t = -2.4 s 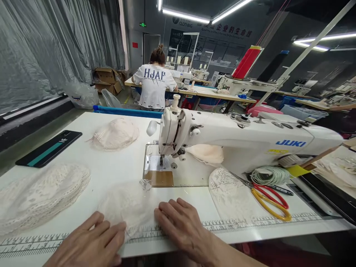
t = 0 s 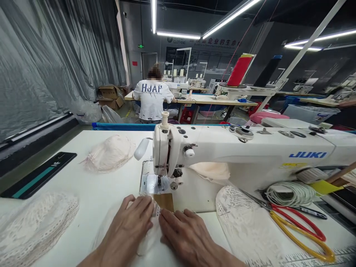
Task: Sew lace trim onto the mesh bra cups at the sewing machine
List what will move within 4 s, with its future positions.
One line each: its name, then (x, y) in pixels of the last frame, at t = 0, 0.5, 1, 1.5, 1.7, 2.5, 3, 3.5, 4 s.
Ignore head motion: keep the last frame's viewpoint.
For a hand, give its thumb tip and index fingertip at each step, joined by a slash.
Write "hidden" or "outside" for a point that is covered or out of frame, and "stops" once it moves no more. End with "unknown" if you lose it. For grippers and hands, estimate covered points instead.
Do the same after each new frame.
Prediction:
white lace-trimmed mesh bra cup: (146, 226) (150, 196) (151, 195) (151, 200) (150, 198) (153, 198) (149, 188) (140, 179) (134, 180)
left hand: (146, 213)/(158, 205) (149, 190)/(159, 186) (153, 191)/(155, 194) (151, 188)/(158, 189) (153, 192)/(158, 191) (155, 192)/(158, 190) (156, 183)/(153, 191) (154, 187)/(157, 192) (155, 195)/(161, 197)
right hand: (162, 232)/(162, 225) (156, 226)/(163, 204) (161, 219)/(163, 204) (161, 221)/(163, 207) (162, 220)/(166, 211) (161, 226)/(165, 212) (158, 216)/(162, 200) (158, 219)/(160, 199) (159, 220)/(161, 200)

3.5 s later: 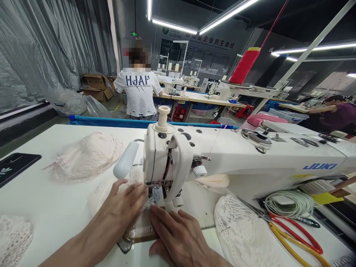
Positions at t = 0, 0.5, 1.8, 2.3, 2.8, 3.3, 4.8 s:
white lace-trimmed mesh bra cup: (125, 191) (116, 194) (93, 247) hidden hidden hidden hidden
left hand: (143, 202)/(147, 206) (143, 212)/(152, 213) outside unknown
right hand: (146, 251)/(150, 217) (148, 255)/(151, 220) outside unknown

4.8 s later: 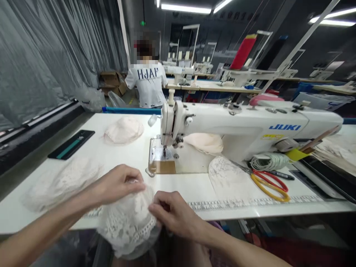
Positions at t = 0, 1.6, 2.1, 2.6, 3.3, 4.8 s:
white lace-trimmed mesh bra cup: (129, 221) (158, 157) (160, 158) (157, 150) (155, 154) outside
left hand: (149, 189)/(141, 196) (159, 157)/(164, 158) unknown
right hand: (153, 205)/(161, 217) (167, 170)/(166, 162) (168, 168)/(168, 164) (167, 169)/(167, 163) (173, 159)/(177, 160) outside

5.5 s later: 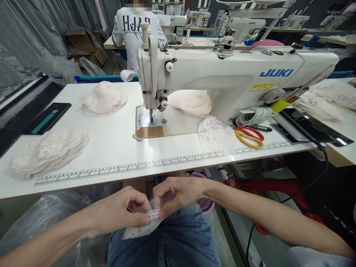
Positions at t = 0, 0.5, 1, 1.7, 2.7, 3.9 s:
white lace-trimmed mesh bra cup: (145, 223) (150, 218) (155, 174) (162, 135) (156, 121) (157, 116)
left hand: (154, 221)/(149, 224) (148, 225)/(144, 226) (133, 186)/(137, 180) (149, 126)/(156, 132) (148, 118)/(155, 121) (137, 123)/(149, 116)
right hand: (161, 221)/(160, 216) (165, 224)/(161, 217) (175, 178)/(172, 177) (162, 130)/(161, 129) (158, 131)/(157, 125) (161, 124)/(160, 126)

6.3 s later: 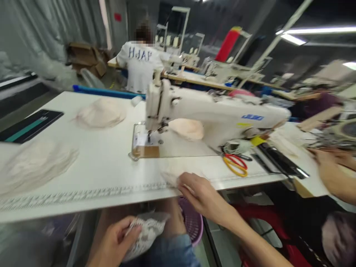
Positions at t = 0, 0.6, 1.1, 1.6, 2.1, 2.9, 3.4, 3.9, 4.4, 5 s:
white lace-trimmed mesh bra cup: hidden (140, 251) (138, 261) outside (133, 266) outside outside outside outside outside
right hand: (180, 186)/(180, 191) (141, 231)/(144, 234) (140, 241)/(142, 240) (153, 266)/(154, 261) outside outside outside outside outside (161, 262)/(143, 246)

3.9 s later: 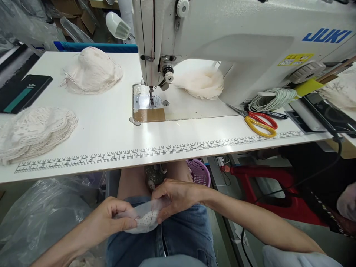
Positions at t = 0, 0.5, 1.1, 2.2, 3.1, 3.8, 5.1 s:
white lace-trimmed mesh bra cup: (145, 218) (146, 216) (143, 212) (143, 225) (145, 224) (145, 227) (135, 219)
left hand: (140, 222)/(137, 230) (149, 223)/(137, 228) (137, 215)/(123, 229) (140, 236)/(125, 250) (136, 234)/(117, 247) (134, 233)/(119, 248) (126, 227)/(121, 242)
right hand: (159, 227)/(155, 216) (154, 225)/(156, 216) (168, 211)/(153, 197) (160, 211)/(147, 209) (159, 199)/(150, 206) (158, 195)/(151, 210) (153, 216)/(144, 208)

